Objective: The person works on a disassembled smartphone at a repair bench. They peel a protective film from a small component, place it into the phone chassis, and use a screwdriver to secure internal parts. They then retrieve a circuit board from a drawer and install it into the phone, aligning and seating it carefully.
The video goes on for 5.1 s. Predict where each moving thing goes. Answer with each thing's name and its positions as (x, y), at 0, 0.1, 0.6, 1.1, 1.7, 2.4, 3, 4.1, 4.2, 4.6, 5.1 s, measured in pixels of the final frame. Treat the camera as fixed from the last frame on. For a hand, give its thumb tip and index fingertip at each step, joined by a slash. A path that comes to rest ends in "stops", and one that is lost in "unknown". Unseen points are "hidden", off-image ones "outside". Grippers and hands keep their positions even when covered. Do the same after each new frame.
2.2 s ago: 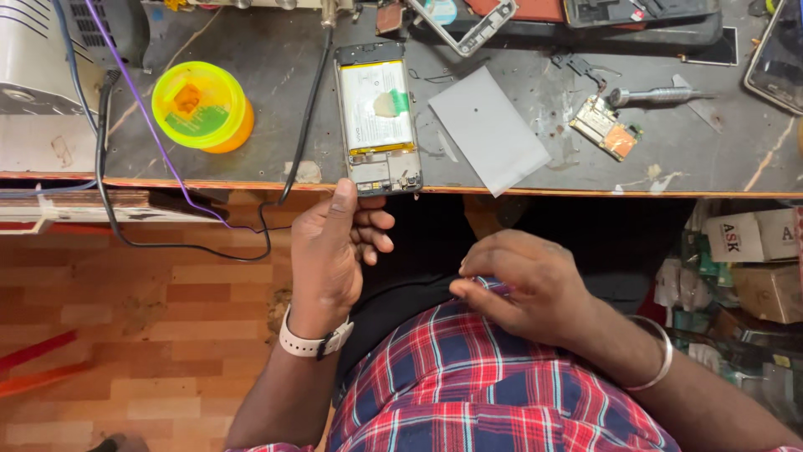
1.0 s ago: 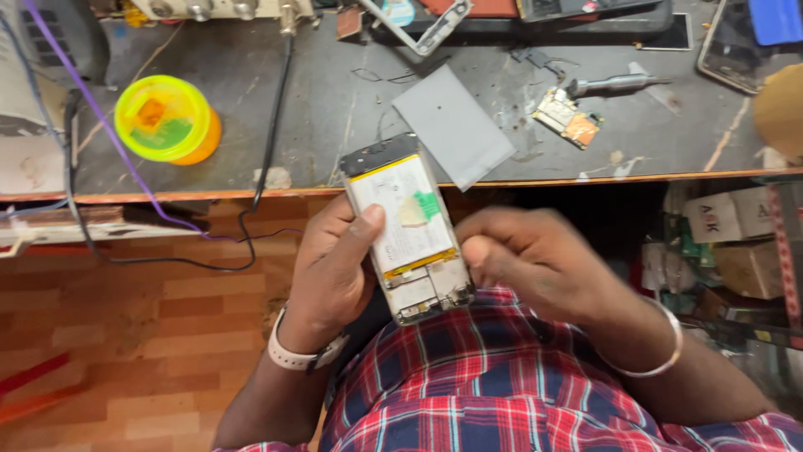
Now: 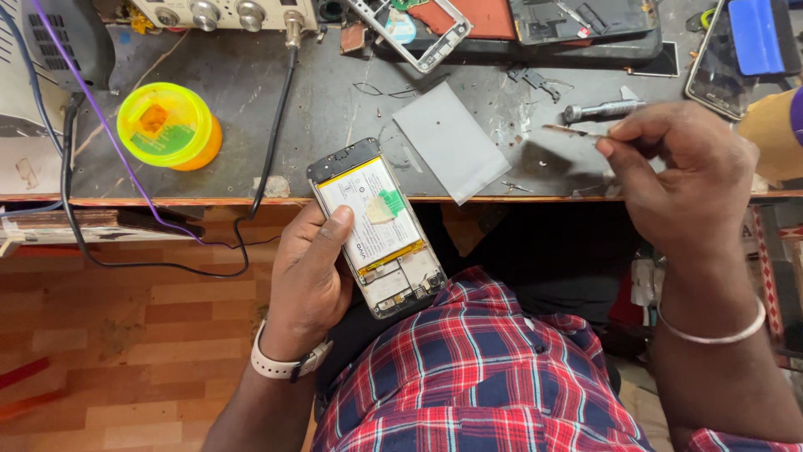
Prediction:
opened smartphone chassis with white battery: (376, 229) (378, 227) (408, 218) (410, 215) (414, 214) (420, 218) (408, 211) (415, 198) (414, 196) (417, 190) (389, 162)
phone circuit board with copper shield: (577, 133) (583, 120) (529, 249) (614, 142) (512, 250) (497, 247) (531, 271) hidden hidden hidden (539, 180)
tiny camera module: hidden hidden hidden hidden hidden hidden hidden hidden hidden (469, 215) (482, 190)
silver precision screwdriver: (605, 110) (605, 110) (605, 110) (625, 120) (612, 111) stops
left hand: (340, 212)/(366, 196) (343, 209)/(369, 193) (376, 206)/(401, 197) (380, 204)/(403, 196) (386, 204)/(411, 196) (396, 209)/(420, 199) (383, 210)/(403, 186) (420, 224)/(419, 200) (420, 225)/(419, 200) (425, 225)/(415, 207) (373, 172)/(385, 161)
right hand: (606, 140)/(622, 140) (614, 128)/(628, 132) (561, 251)/(583, 255) (635, 165)/(656, 164) (549, 254)/(568, 249) (533, 248)/(536, 225) (560, 245)/(546, 238) (470, 229)/(481, 220) (472, 229)/(482, 221) (480, 217)/(491, 215) (504, 184)/(510, 183)

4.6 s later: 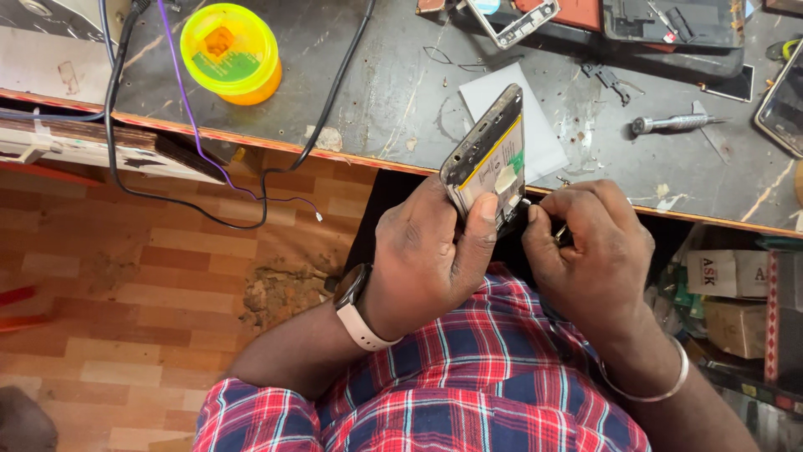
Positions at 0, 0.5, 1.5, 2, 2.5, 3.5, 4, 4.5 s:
opened smartphone chassis with white battery: (491, 163) (460, 131) (450, 132) (465, 144) stops
phone circuit board with copper shield: hidden (604, 179) (576, 203) (515, 224) (509, 215) (508, 215) (505, 208) (512, 207)
tiny camera module: (526, 202) (543, 179) (564, 94) stops
left hand: (493, 201)/(483, 181) (444, 137)/(453, 130) (428, 131)/(446, 121) (446, 142)/(462, 135) (450, 144)/(463, 137) stops
right hand: (532, 207)/(545, 207) (563, 178)/(568, 178) (615, 175)/(603, 157) (550, 202)/(538, 173) (543, 194)/(541, 173) (540, 198)/(543, 177) (536, 203)/(534, 181) (552, 212)/(549, 189)

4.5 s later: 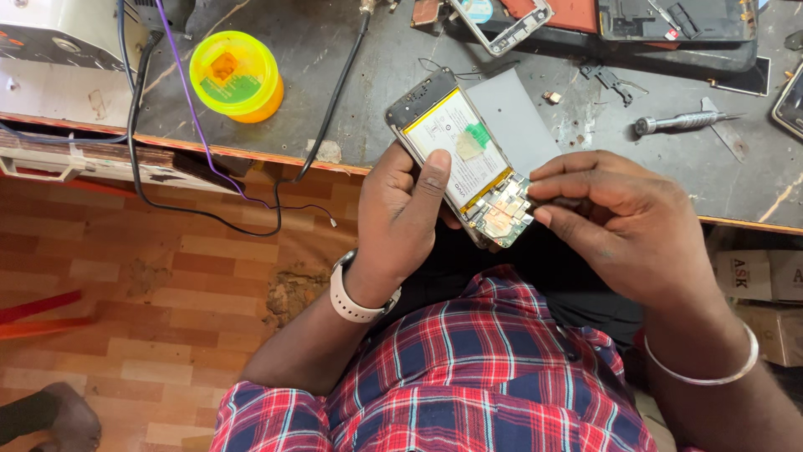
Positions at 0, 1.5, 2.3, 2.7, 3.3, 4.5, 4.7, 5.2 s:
opened smartphone chassis with white battery: (457, 154) (467, 165) (469, 166) (466, 167) (467, 165) (499, 162) stops
phone circuit board with copper shield: (504, 211) (507, 216) (512, 216) (502, 223) (505, 220) (525, 226) (520, 228) (514, 229)
left hand: (439, 154)/(456, 148) (445, 152)/(465, 150) (446, 153)/(467, 151) (446, 154)/(466, 154) (448, 156)/(468, 155) (475, 217)/(486, 173) (481, 218)/(488, 172) (494, 229)/(486, 161)
right hand: (545, 215)/(541, 192) (544, 225)/(550, 211) (548, 220)/(556, 204) (539, 231)/(548, 219) (539, 242)/(546, 210) (545, 209)/(528, 194) (539, 211)/(524, 193) (545, 211)/(522, 198)

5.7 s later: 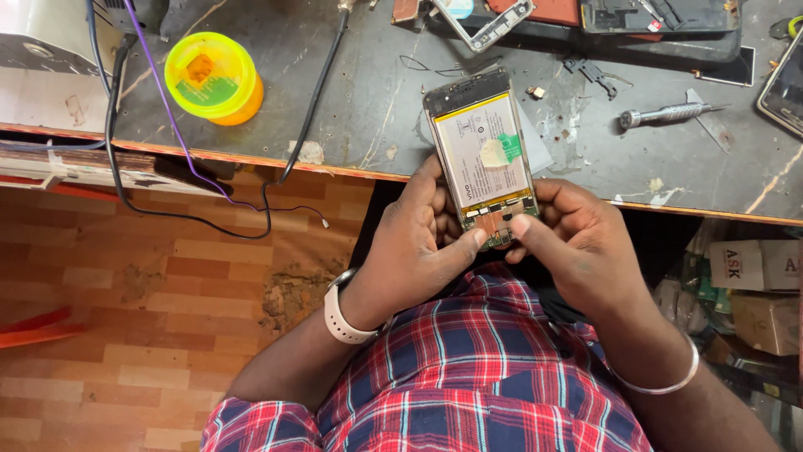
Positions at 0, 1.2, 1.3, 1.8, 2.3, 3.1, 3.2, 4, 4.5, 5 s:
opened smartphone chassis with white battery: (482, 157) (496, 166) (496, 166) (490, 168) (490, 165) (489, 166) (490, 165) (475, 185) (489, 162) (497, 165)
phone circuit board with copper shield: (499, 226) (496, 237) (496, 237) (496, 238) (498, 236) (497, 234) (498, 234) (489, 250) (493, 232) (492, 236)
left hand: (482, 235)/(459, 148) (452, 234)/(463, 165) (451, 233)/(462, 165) (455, 237)/(467, 174) (459, 234)/(469, 170) (459, 230)/(465, 169) (455, 225)/(467, 170) (435, 186)/(446, 184) (479, 234)/(485, 196) (480, 240)/(481, 199)
right hand: (522, 217)/(507, 197) (507, 235)/(506, 208) (505, 234)/(506, 208) (506, 238)/(504, 202) (508, 236)/(507, 203) (505, 236)/(503, 202) (506, 235)/(502, 202) (497, 248)/(495, 219) (509, 233)/(497, 200) (516, 220)/(498, 207)

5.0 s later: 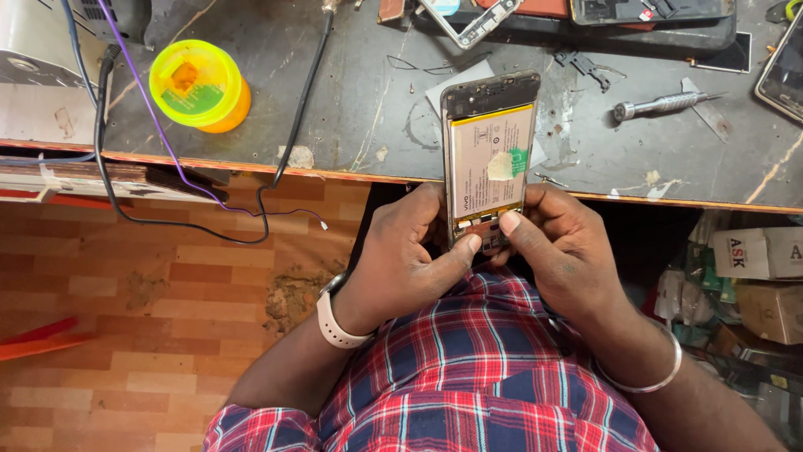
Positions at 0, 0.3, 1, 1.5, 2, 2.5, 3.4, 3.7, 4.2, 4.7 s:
opened smartphone chassis with white battery: (489, 163) (490, 166) (497, 168) (496, 175) (501, 171) (495, 172) (481, 165) (416, 89) (416, 44) (422, 42)
phone circuit board with copper shield: (487, 236) (487, 237) (502, 231) (506, 233) (513, 230) (509, 241) (493, 231) (448, 169) (449, 121) (450, 123)
tiny camera module: (530, 86) (530, 86) (530, 86) (530, 86) (530, 86) (530, 86) (530, 86) (530, 86) (509, 101) (484, 120)
left hand: (474, 240)/(474, 199) (474, 247)/(474, 203) (484, 240)/(483, 207) (485, 251)/(479, 218) (491, 245)/(480, 221) (472, 230)/(480, 219) (474, 229)/(482, 199) (430, 172)/(424, 135) (419, 124)/(401, 61) (425, 122)/(413, 65)
right hand: (511, 218)/(493, 206) (510, 219)/(494, 209) (494, 227)/(491, 200) (493, 230)/(493, 207) (496, 227)/(492, 203) (494, 238)/(493, 208) (517, 234)/(498, 198) (565, 170)/(579, 137) (541, 67)/(548, 57) (499, 126)/(499, 110)

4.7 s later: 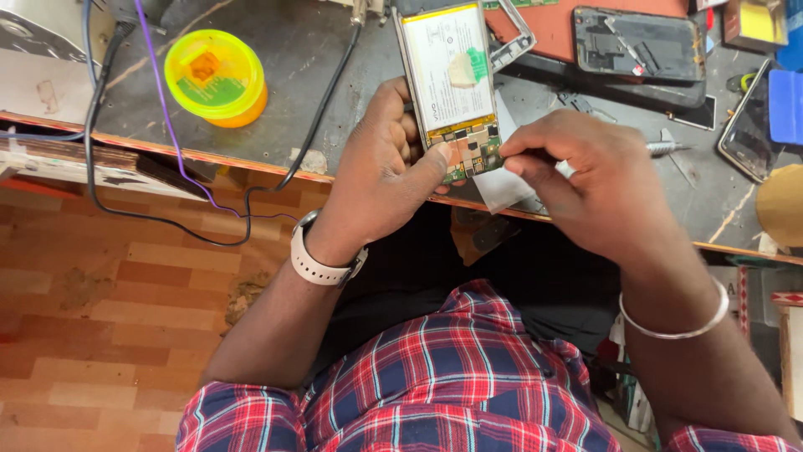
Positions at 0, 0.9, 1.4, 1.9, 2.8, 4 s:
right hand: (514, 161)/(515, 146) (507, 151)/(505, 132) (502, 159)/(503, 133) (486, 164)/(494, 124) (522, 155)/(513, 114) (534, 152)/(532, 129)

